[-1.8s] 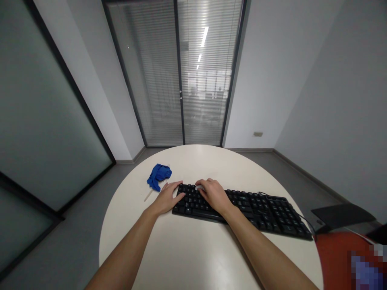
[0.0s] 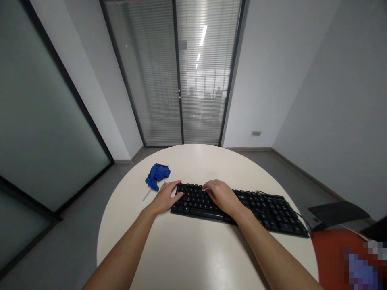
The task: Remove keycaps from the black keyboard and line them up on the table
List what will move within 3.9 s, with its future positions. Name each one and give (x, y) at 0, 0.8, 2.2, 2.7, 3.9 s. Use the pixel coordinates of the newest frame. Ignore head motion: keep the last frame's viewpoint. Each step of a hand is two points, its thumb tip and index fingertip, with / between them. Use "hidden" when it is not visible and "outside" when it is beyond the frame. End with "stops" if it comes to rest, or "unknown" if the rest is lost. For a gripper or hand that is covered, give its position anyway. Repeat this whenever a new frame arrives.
small white wipe: (206, 189) (210, 191) (209, 193) (209, 193) (205, 198)
right hand: (208, 189)/(204, 190) (213, 194)/(208, 190) (208, 195)/(203, 194) (209, 196)/(204, 195) (203, 199)/(199, 199)

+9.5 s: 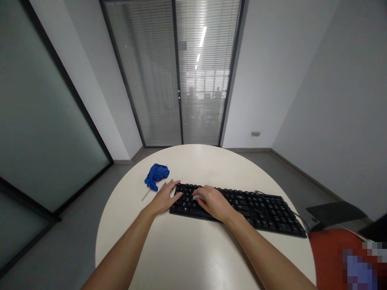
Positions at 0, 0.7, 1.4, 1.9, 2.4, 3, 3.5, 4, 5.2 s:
black keyboard: (236, 209) (236, 209) (236, 209) (236, 209) (236, 209) (236, 209) (236, 209) (236, 209) (228, 205)
small white wipe: (198, 197) (199, 198) (196, 201) (197, 203) (194, 207) (206, 206) (202, 207) (209, 205) (206, 203)
right hand: (198, 198)/(194, 196) (200, 198)/(196, 198) (196, 202)/(193, 203) (196, 204)/(192, 204) (193, 207)/(190, 208) (207, 210)/(202, 210) (201, 209)/(195, 209) (211, 211)/(205, 212) (203, 205)/(199, 206)

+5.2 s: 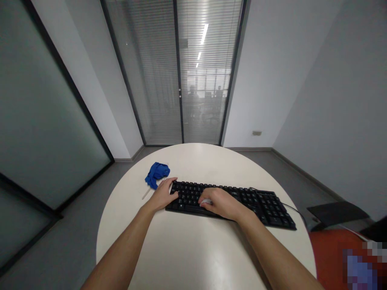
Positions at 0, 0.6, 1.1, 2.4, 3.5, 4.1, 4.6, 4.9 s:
small white wipe: (206, 201) (202, 200) (205, 199) (198, 195) (202, 193) (206, 192) (202, 190) (201, 187)
right hand: (204, 204)/(199, 205) (201, 202)/(197, 202) (203, 200)/(200, 199) (199, 193)/(197, 195) (201, 193)/(199, 194) (206, 192)/(203, 194) (203, 191)/(199, 193) (202, 186)/(199, 187)

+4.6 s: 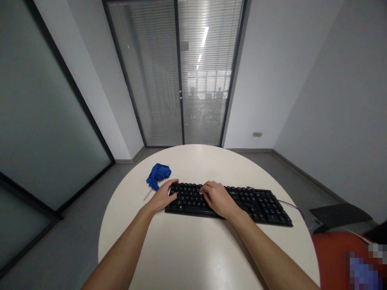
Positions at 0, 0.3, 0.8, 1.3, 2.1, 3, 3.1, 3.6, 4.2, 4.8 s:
small white wipe: (203, 192) (202, 188) (202, 189) (198, 188) (197, 187) (208, 188) (210, 188) (215, 185) (213, 187) (217, 188)
right hand: (204, 192)/(200, 194) (203, 188)/(199, 188) (203, 189)/(201, 191) (199, 187)/(196, 188) (197, 186)/(194, 187) (210, 187)/(207, 189) (211, 187)/(208, 189) (216, 184)/(213, 185) (213, 186)/(210, 188) (217, 188)/(216, 190)

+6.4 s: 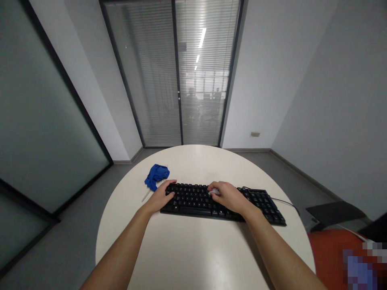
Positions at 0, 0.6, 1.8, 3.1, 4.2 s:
small white wipe: (213, 192) (214, 192) (213, 197) (209, 200) (207, 204)
right hand: (213, 193)/(209, 191) (213, 194)/(208, 194) (213, 198)/(208, 195) (207, 201)/(203, 201) (208, 204)/(202, 207)

